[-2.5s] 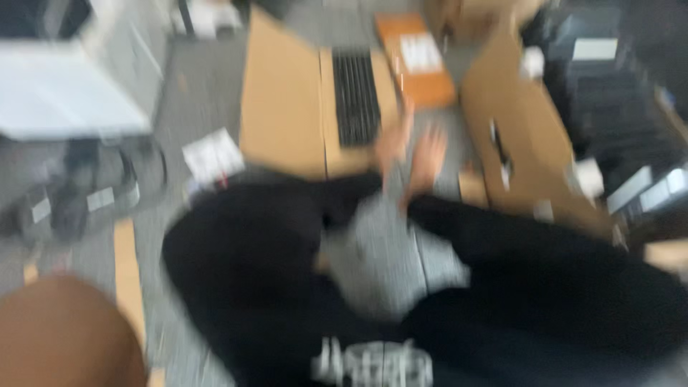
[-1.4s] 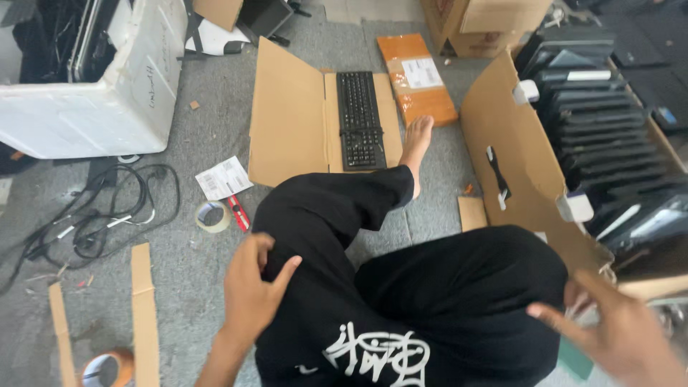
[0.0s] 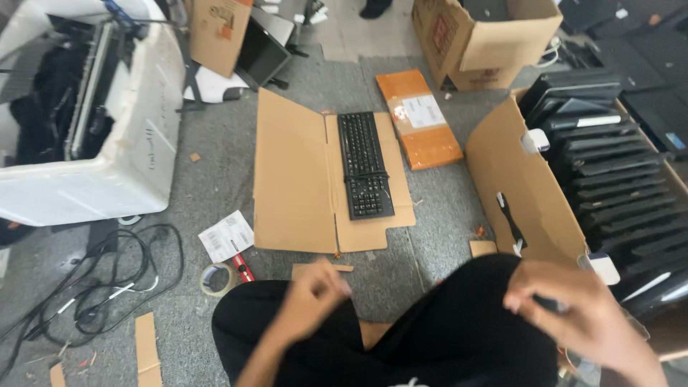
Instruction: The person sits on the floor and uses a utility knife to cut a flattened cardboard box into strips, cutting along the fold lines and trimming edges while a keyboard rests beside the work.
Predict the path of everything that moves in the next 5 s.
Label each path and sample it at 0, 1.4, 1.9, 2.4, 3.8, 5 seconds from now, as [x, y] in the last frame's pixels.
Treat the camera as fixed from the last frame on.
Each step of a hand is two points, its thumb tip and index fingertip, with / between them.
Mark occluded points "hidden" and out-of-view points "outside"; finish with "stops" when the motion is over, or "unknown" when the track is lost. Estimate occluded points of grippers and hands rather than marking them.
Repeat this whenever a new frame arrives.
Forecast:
black keyboard: [364, 166] [353, 167] [353, 169] [353, 173] [350, 174] [351, 167]
red utility knife: [243, 269] [243, 269] [243, 269] [243, 269] [243, 269] [197, 238]
left hand: [343, 287]/[330, 292] [270, 248]/[258, 228] [291, 248]/[278, 225] [304, 248]/[295, 218] [320, 251]/[314, 236] [193, 219]/[143, 209]
right hand: [514, 306]/[514, 300] [352, 195]/[377, 174] [349, 196]/[377, 176] [351, 199]/[377, 177] [359, 194]/[382, 180] [360, 204]/[375, 186]

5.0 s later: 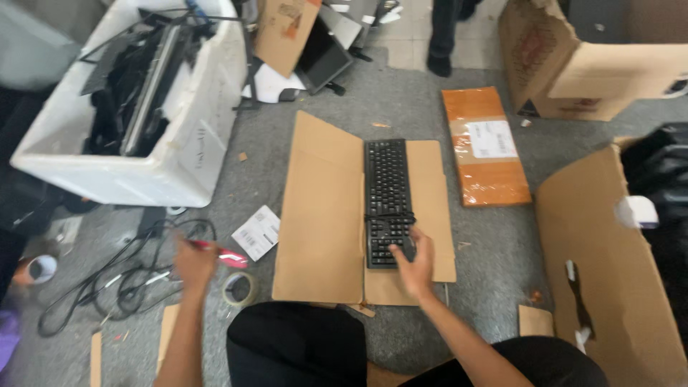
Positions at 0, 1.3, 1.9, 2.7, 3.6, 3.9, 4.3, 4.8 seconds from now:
flattened cardboard sheet: [355, 218] [359, 219] [365, 215] [369, 213] [364, 219] [364, 219] [366, 218] [372, 216]
red utility knife: [220, 254] [422, 218] [423, 223] [430, 213] [436, 221] [436, 220] [436, 217] [431, 220]
left hand: [219, 235]/[174, 220] [310, 227]/[297, 196] [364, 231]/[353, 199] [368, 230]/[360, 210] [320, 236]/[336, 238] [320, 234]/[334, 240] [340, 235]/[336, 210] [372, 232]/[361, 197]
right hand: [392, 245]/[413, 227] [390, 238]/[407, 213] [395, 242]/[412, 223] [423, 218]/[430, 224] [424, 224]/[431, 231] [426, 223]/[431, 230] [428, 222]/[432, 229] [424, 229]/[430, 233]

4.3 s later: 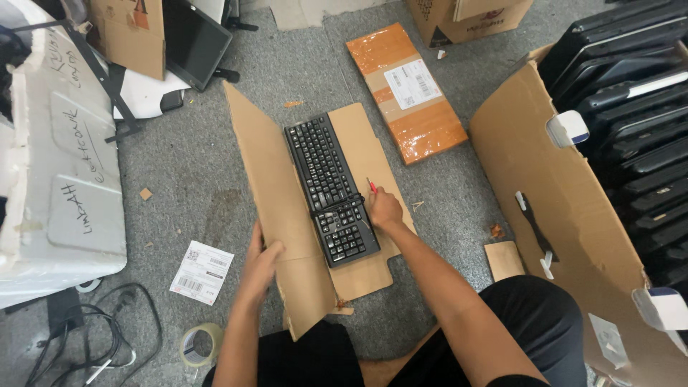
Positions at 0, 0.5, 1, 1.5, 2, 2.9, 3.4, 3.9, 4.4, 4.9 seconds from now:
red utility knife: [373, 188] [370, 192] [371, 195] [371, 194] [370, 196] [370, 194] [373, 187] [327, 201] [319, 204] [317, 205]
left hand: [278, 245]/[266, 216] [310, 232]/[287, 195] [309, 236]/[284, 192] [309, 237]/[284, 193] [314, 241]/[289, 196] [302, 243]/[281, 198] [305, 241]/[281, 196] [293, 243]/[273, 205] [288, 234]/[273, 201] [281, 238]/[267, 204]
right hand: [370, 189]/[377, 194] [369, 197]/[376, 198] [368, 198]/[376, 200] [369, 198]/[376, 200] [369, 199]/[376, 202] [366, 198]/[374, 202] [369, 193]/[375, 193] [328, 208]/[317, 189] [321, 212]/[312, 199] [319, 211]/[310, 200]

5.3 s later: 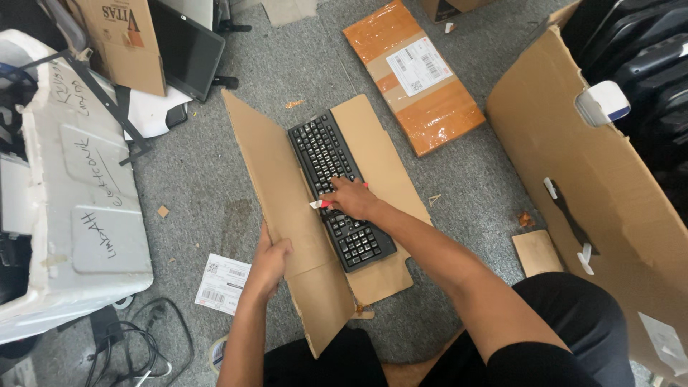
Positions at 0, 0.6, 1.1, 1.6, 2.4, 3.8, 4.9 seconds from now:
flattened cardboard sheet: [306, 213] [305, 218] [304, 219] [308, 225] [312, 226] [310, 240] [310, 240]
red utility knife: [327, 203] [326, 203] [322, 203] [386, 190] [394, 225] [444, 297] [434, 283]
left hand: [288, 247]/[276, 209] [284, 252]/[274, 214] [274, 258]/[270, 227] [248, 258]/[236, 254] [337, 282]/[313, 248] [454, 329]/[446, 315] [441, 303]/[436, 288]
right hand: [330, 210]/[320, 198] [331, 209]/[321, 200] [325, 209]/[317, 201] [388, 201]/[377, 182] [392, 227]/[380, 208] [450, 292]/[437, 260] [440, 275]/[421, 252]

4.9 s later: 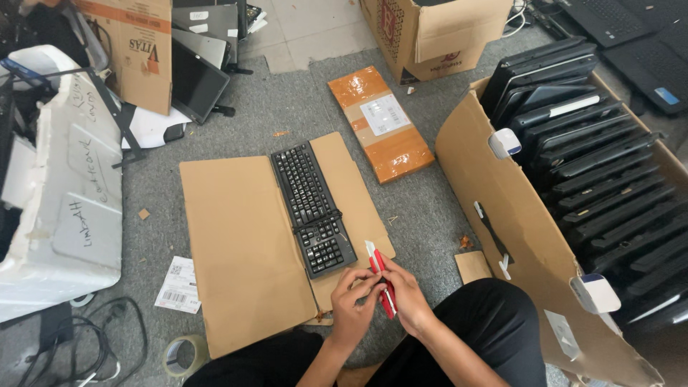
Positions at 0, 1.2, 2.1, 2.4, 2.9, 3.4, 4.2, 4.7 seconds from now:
flattened cardboard sheet: [282, 236] [282, 236] [284, 231] [295, 231] [276, 230] [276, 236] stops
black keyboard: [312, 209] [297, 190] [165, 196] [166, 211] [169, 207] [164, 221] stops
red utility knife: [381, 275] [364, 233] [381, 225] [403, 217] [376, 214] [349, 210] [340, 200] [340, 200]
left hand: [383, 286]/[380, 272] [324, 247]/[296, 214] [145, 244]/[127, 211] [165, 259]/[139, 230] [168, 248]/[149, 230] [348, 236]/[326, 201] [349, 241]/[322, 191] [348, 237]/[324, 191]
right hand: [387, 272]/[374, 255] [344, 245]/[352, 232] [355, 257]/[388, 223] [377, 243]/[400, 224] [358, 230]/[374, 212] [347, 216]/[355, 213] [340, 205]/[347, 204] [341, 203]/[347, 204]

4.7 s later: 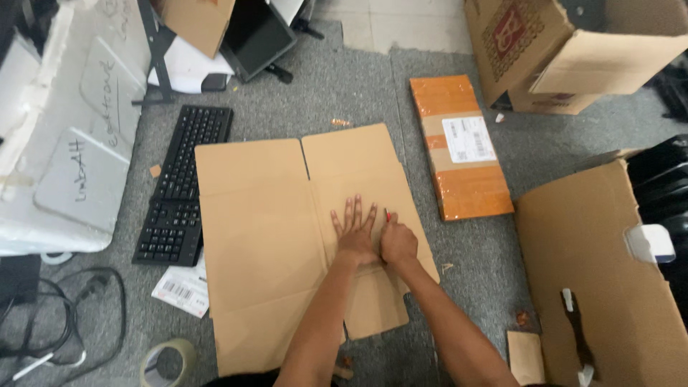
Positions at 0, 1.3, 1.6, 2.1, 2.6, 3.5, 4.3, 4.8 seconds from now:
flattened cardboard sheet: [308, 245] [305, 239] [303, 240] [305, 238] [306, 246] [307, 238] [308, 235] [317, 233]
red utility knife: [387, 217] [397, 255] [407, 280] [422, 313] [400, 236] [393, 232] [421, 305] [408, 301]
left hand: [386, 264]/[373, 202] [387, 267]/[374, 204] [387, 269]/[374, 204] [390, 264]/[376, 202] [386, 262]/[375, 201] [379, 258]/[376, 204] [389, 262]/[376, 204] [352, 302]/[350, 257]
right hand: [388, 221]/[393, 223] [400, 268]/[404, 263] [410, 293]/[415, 288] [421, 322]/[430, 318] [402, 245]/[406, 238] [396, 241]/[400, 238] [422, 315]/[430, 311] [403, 303]/[409, 304]

